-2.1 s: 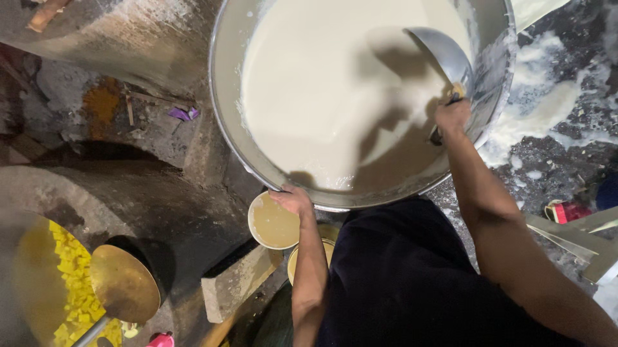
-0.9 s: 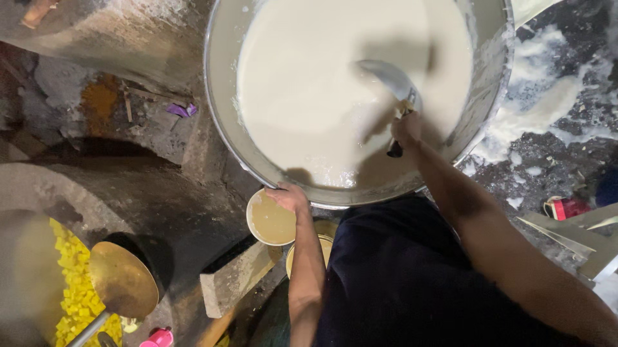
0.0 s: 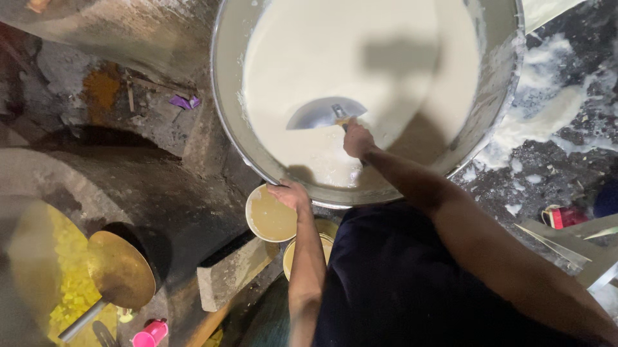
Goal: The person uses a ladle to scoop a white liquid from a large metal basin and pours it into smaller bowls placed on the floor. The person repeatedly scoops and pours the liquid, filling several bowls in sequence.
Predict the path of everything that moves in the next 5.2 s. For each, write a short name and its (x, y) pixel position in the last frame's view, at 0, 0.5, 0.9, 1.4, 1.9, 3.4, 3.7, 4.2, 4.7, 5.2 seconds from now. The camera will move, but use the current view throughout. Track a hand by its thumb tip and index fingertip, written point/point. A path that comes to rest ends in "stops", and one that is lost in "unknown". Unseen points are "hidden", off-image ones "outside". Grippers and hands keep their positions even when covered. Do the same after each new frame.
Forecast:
wide silver metal ladle: (328, 116) (323, 146) (345, 158) (393, 170) (436, 165) (485, 46) (451, 65) (437, 92) (399, 93) (350, 89)
right hand: (348, 137)/(357, 119) (351, 156)/(350, 146) (377, 167)/(369, 155) (431, 188)/(429, 163) (489, 169)/(485, 155) (536, 102)/(551, 91) (461, 114)/(475, 108) (430, 138)/(434, 138) (398, 138)/(400, 138) (358, 127)/(361, 130)

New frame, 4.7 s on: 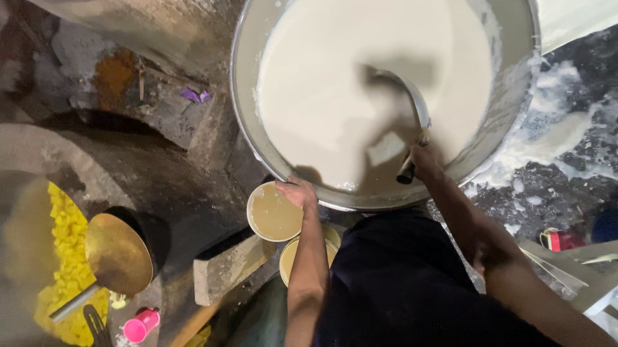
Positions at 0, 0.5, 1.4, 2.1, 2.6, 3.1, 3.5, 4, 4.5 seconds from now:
wide silver metal ladle: (410, 101) (362, 95) (304, 128) (336, 162) (382, 172) (435, 167) (457, 167) (555, 145) (475, 128)
right hand: (407, 146)/(408, 147) (367, 133)/(370, 136) (331, 147)/(339, 136) (367, 179)/(362, 161) (413, 183)/(408, 169) (477, 184)/(471, 169) (520, 180)/(508, 164) outside (564, 175)/(571, 150)

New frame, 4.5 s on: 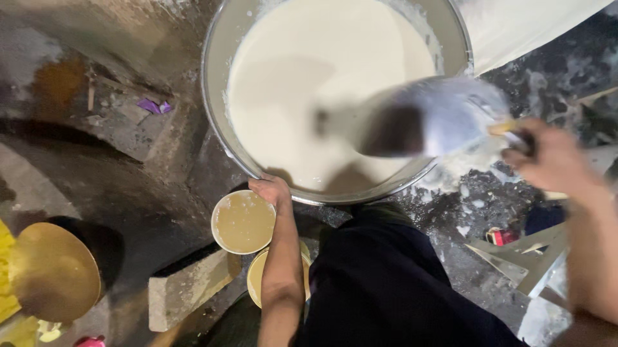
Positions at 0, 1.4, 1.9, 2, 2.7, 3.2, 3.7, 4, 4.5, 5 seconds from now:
wide silver metal ladle: (435, 118) (255, 173) (256, 172) (255, 170) (246, 173) (246, 175) (251, 177) (253, 176) (253, 193) (204, 261)
left hand: (264, 175)/(254, 179) (282, 238)/(281, 241) (289, 248)/(289, 252) (285, 248)/(285, 251) (254, 217)/(225, 219) (256, 220)/(224, 226) (259, 222)/(233, 231) (253, 224)/(233, 233) (256, 249)/(253, 252) outside
right hand: (508, 154)/(511, 133) (304, 206)/(309, 208) (306, 202)/(310, 205) (306, 200)/(310, 204) (300, 201)/(305, 203) (301, 203)/(306, 205) (306, 204)/(309, 209) (309, 207)/(309, 208) (316, 212)/(319, 214) (275, 273)/(274, 269)

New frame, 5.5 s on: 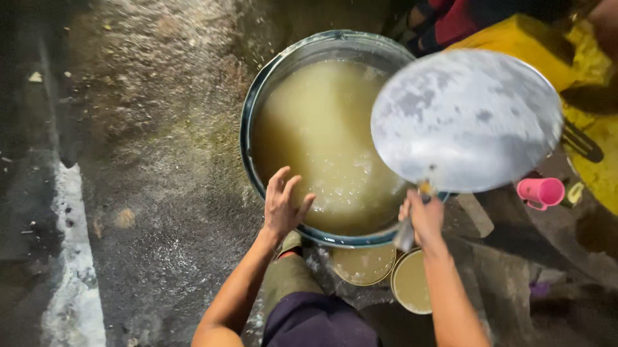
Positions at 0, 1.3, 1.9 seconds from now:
wide silver metal ladle: (464, 123) (329, 129) (525, 321)
left hand: (314, 194)/(299, 175) (273, 185)/(254, 174) (369, 240)/(360, 229)
right hand: (410, 191)/(409, 194) (355, 204)/(360, 207) outside

